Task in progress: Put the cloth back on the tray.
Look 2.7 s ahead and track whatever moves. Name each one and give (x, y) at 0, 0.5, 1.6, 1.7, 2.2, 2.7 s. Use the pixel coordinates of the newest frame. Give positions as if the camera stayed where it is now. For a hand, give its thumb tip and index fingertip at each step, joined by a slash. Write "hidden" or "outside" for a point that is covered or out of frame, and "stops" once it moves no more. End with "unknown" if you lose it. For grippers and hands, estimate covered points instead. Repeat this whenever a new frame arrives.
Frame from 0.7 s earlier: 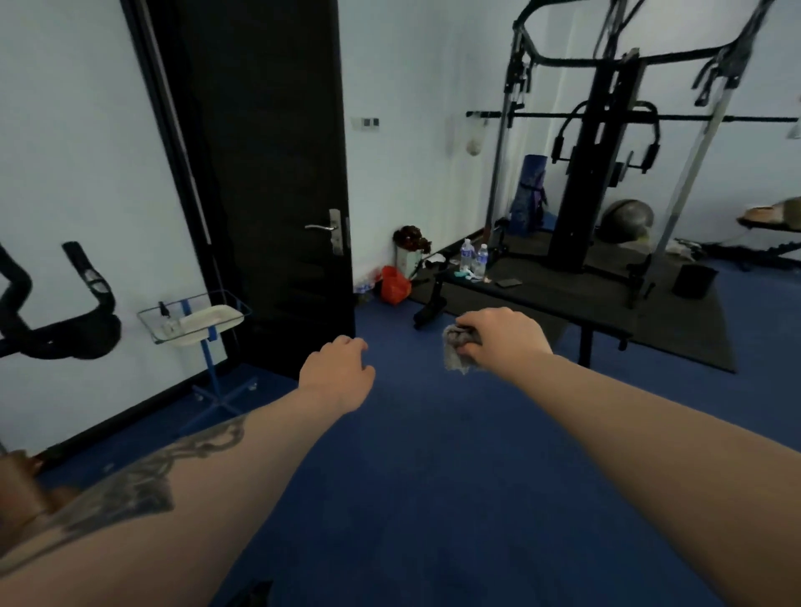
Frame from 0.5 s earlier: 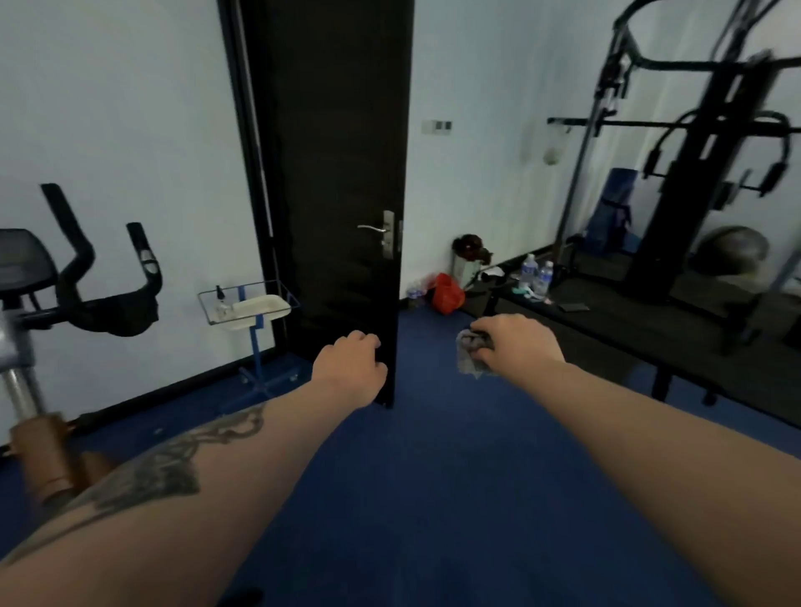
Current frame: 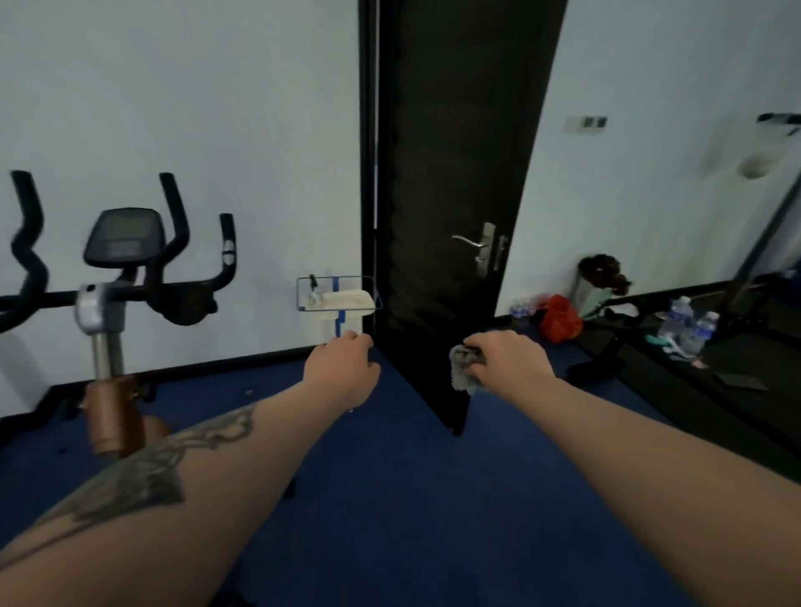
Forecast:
grey cloth: (464, 368) (402, 280) (371, 237) (365, 240) (342, 271) (341, 296)
left hand: (374, 358)/(369, 339) (336, 276)/(332, 268) (341, 241)/(338, 240) (339, 244)/(336, 243) (319, 276)/(318, 277) (314, 299)/(313, 301)
right hand: (470, 362)/(465, 351) (405, 273)/(403, 267) (373, 231)/(371, 231) (367, 235)/(366, 236) (344, 267)/(345, 270) (342, 295)/(341, 297)

